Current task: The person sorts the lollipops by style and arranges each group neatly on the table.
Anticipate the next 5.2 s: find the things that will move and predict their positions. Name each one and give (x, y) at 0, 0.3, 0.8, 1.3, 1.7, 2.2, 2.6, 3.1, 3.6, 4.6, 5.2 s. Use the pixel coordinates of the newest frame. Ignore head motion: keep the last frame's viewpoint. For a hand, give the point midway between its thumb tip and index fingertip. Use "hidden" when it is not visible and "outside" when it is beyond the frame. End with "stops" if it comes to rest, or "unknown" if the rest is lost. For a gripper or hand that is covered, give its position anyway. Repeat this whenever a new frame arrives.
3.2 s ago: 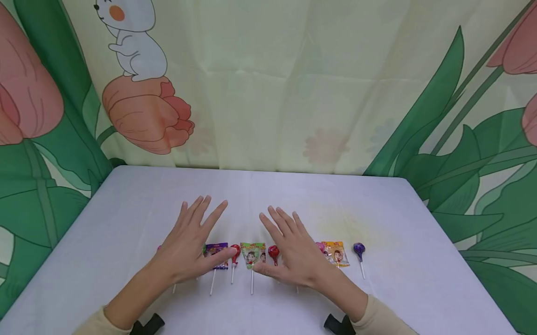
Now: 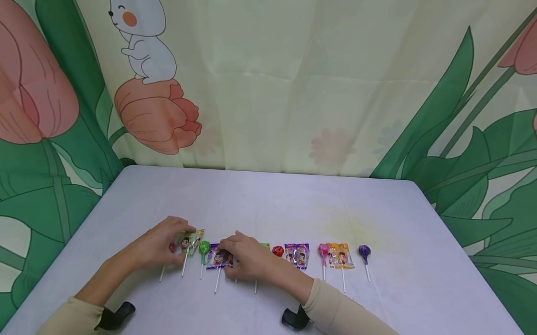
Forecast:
green flat-packet lollipop: (190, 242) (192, 232) (195, 214) (197, 201) stops
purple flat-packet lollipop: (221, 256) (221, 256) (221, 256) (221, 256) (220, 256) (220, 256) (221, 260) (222, 260) (224, 236) (220, 205) (218, 202)
left hand: (192, 247) (193, 238) (197, 218) (199, 206) stops

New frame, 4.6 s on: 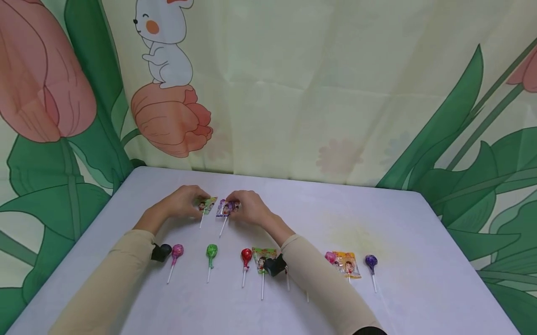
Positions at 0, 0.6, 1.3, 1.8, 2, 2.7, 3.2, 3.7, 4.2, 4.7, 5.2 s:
green flat-packet lollipop: (264, 260) (264, 260) (264, 260) (264, 260) (264, 260) (263, 256) (265, 258) (264, 259) (264, 257) (264, 257) (264, 237)
right hand: (230, 208) (228, 205) (234, 211) (244, 233) (249, 240) (262, 257) (265, 262) (265, 263) (265, 262) (265, 261) (264, 241)

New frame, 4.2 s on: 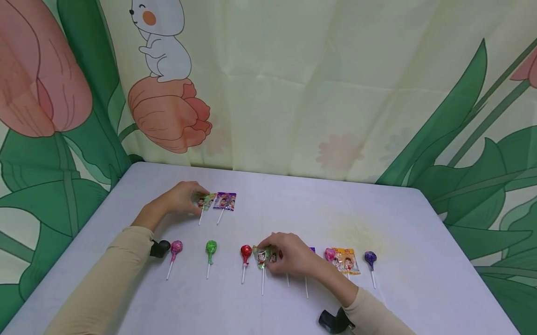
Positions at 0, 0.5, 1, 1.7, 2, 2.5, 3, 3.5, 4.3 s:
green flat-packet lollipop: (265, 256) (265, 255) (265, 235) (255, 211) (251, 206) stops
right hand: (265, 259) (265, 258) (264, 239) (256, 214) (252, 209) (249, 207) (250, 205) (258, 205) (281, 228)

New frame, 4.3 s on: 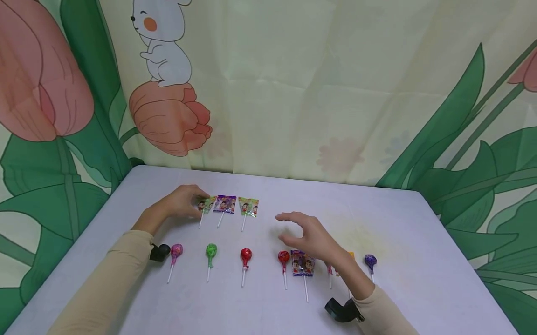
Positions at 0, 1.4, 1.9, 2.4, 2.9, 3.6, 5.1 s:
purple flat-packet lollipop: (303, 263) (303, 263) (302, 262) (301, 261) (302, 251) (289, 233) (272, 212)
right hand: (281, 230) (305, 267) (305, 266) (304, 265) (304, 255) (290, 237) (274, 213)

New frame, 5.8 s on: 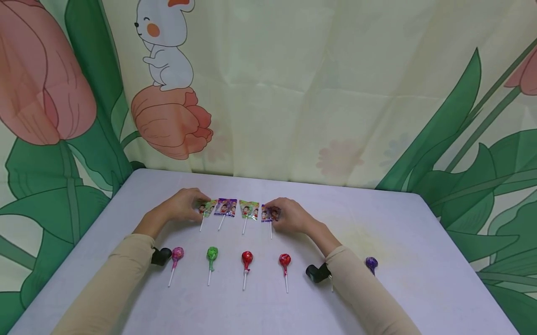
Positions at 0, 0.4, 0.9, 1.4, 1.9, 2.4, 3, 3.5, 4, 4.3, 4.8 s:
right hand: (273, 216) (273, 216) (281, 222) (288, 228) (294, 235) (303, 243) (313, 249) (325, 252) (337, 257) (347, 263) (351, 268)

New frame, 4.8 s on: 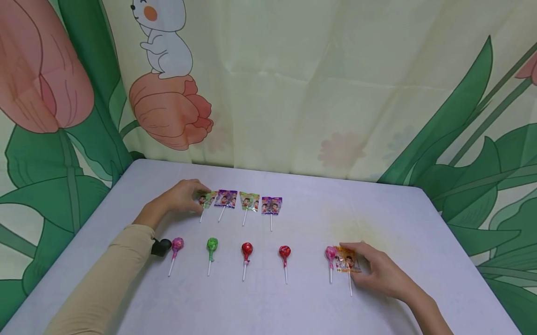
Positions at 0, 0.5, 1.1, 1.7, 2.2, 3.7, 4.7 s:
orange flat-packet lollipop: (347, 260) (344, 261) (343, 261) (342, 262) (344, 253) (322, 229) (307, 218)
right hand: (351, 262) (350, 263) (348, 264) (350, 264) (351, 257) (324, 233) (307, 218)

